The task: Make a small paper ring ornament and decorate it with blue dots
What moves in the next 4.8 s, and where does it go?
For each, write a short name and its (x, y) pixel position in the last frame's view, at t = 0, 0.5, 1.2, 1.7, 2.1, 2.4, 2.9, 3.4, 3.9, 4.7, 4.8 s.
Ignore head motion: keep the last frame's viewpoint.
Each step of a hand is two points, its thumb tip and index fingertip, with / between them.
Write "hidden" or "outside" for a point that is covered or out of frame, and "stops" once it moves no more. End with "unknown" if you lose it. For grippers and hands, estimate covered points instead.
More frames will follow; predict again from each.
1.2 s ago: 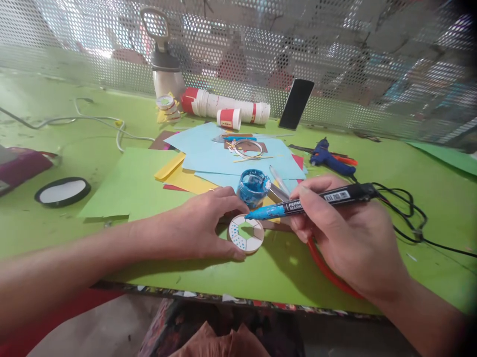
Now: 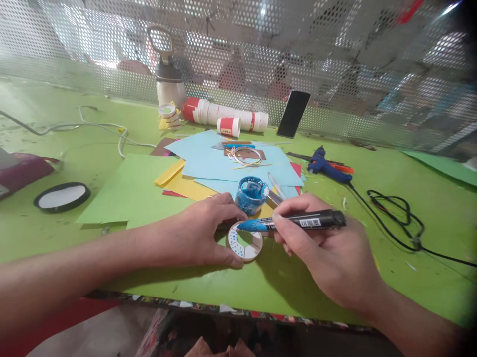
black marker with blue paint-coated tip: (291, 222) (288, 222) (285, 223) (284, 220) (284, 219) (290, 216) (291, 220) (288, 222) (286, 222) (288, 235) (287, 237)
right hand: (273, 217)/(274, 223) (269, 218)/(272, 225) (268, 219)/(270, 225) (266, 218)/(270, 224) (266, 216)/(272, 225) (274, 212)/(277, 220) (273, 215)/(275, 221) (270, 217)/(273, 224) (268, 219)/(273, 226) (268, 230)/(272, 233) (267, 232)/(272, 237)

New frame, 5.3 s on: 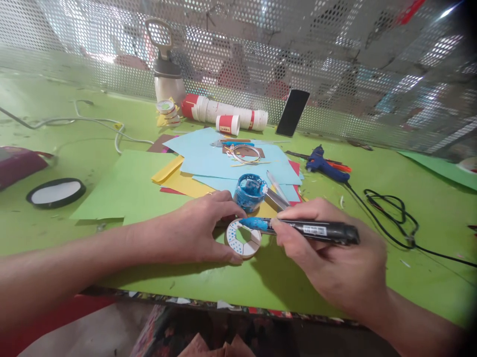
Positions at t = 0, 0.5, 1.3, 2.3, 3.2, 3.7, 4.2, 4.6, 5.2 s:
black marker with blue paint-coated tip: (298, 228) (291, 226) (288, 233) (300, 228) (292, 228) (292, 238) (295, 240) (311, 232) (323, 209)
right hand: (276, 222)/(284, 234) (270, 221)/(274, 229) (269, 226)/(270, 231) (278, 221)/(284, 235) (271, 222)/(278, 233) (270, 230)/(280, 246) (272, 230)/(282, 244) (287, 221)/(291, 230) (296, 209)/(286, 204)

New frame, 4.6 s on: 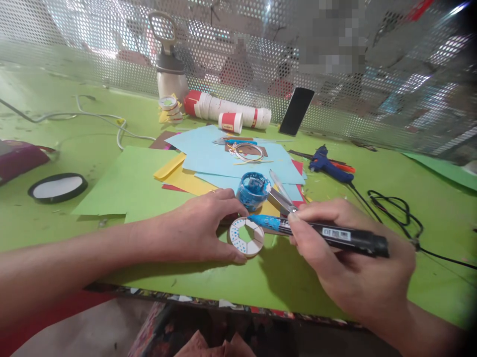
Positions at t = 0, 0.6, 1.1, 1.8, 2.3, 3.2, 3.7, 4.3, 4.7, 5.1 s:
black marker with blue paint-coated tip: (317, 232) (329, 209) (296, 221) (295, 222) (295, 223) (327, 167) (277, 176) (280, 175) (309, 163) (315, 162)
right hand: (291, 220)/(296, 230) (301, 209)/(290, 204) (279, 223)/(272, 220) (276, 222)/(269, 220) (276, 222)/(269, 220) (315, 163)/(310, 164) (263, 178)/(260, 182) (266, 176)/(264, 181) (299, 160)/(294, 166) (319, 149)/(311, 163)

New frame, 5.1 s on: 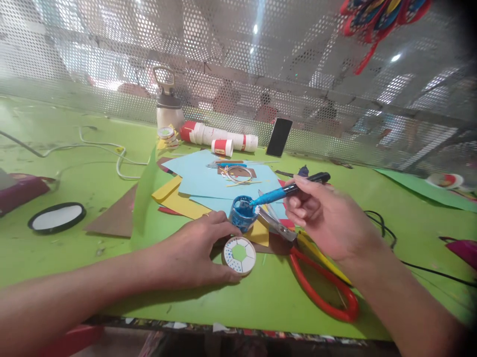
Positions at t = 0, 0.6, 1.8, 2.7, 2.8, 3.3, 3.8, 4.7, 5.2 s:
black marker with blue paint-coated tip: (291, 188) (290, 217) (274, 229) (272, 230) (271, 230) (286, 226) (277, 230) (275, 236) (290, 235)
right hand: (292, 178)/(288, 189) (283, 206)/(283, 214) (265, 227)/(263, 231) (262, 231)/(263, 239) (262, 229)/(265, 239) (272, 227)/(272, 230) (269, 231)/(267, 234) (255, 238)/(265, 244) (270, 230)/(275, 238)

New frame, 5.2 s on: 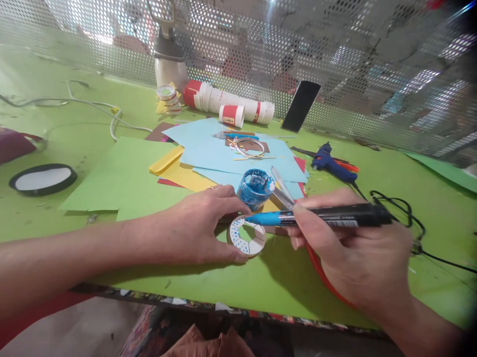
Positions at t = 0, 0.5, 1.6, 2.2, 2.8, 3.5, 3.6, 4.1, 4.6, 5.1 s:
black marker with blue paint-coated tip: (317, 217) (305, 217) (298, 218) (300, 222) (334, 216) (309, 170) (285, 169) (309, 154) (331, 186) (310, 200)
right hand: (289, 209)/(296, 219) (285, 211)/(281, 216) (277, 214)/(277, 219) (279, 216)/(279, 221) (314, 206)/(306, 208) (299, 161)/(291, 176) (271, 165)/(273, 183) (297, 145)/(290, 162) (333, 162)/(318, 184) (301, 195)/(290, 200)

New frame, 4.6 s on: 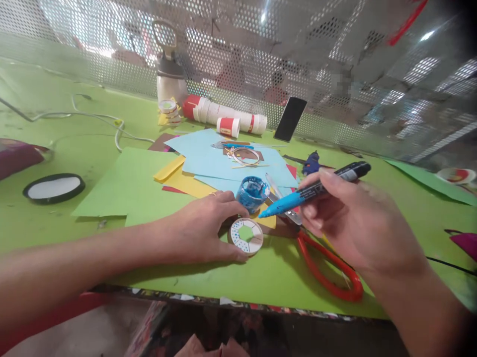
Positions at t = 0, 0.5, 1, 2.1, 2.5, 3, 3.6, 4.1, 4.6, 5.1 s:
black marker with blue paint-coated tip: (315, 190) (299, 202) (289, 209) (285, 210) (285, 210) (296, 210) (289, 212) (287, 213) (308, 206) (309, 211)
right hand: (315, 171)/(305, 189) (291, 198)/(283, 203) (276, 206)/(271, 217) (272, 205)/(275, 229) (276, 203)/(277, 221) (281, 203)/(281, 215) (275, 208)/(274, 220) (267, 212)/(273, 223) (284, 202)/(286, 214) (289, 203)/(290, 214)

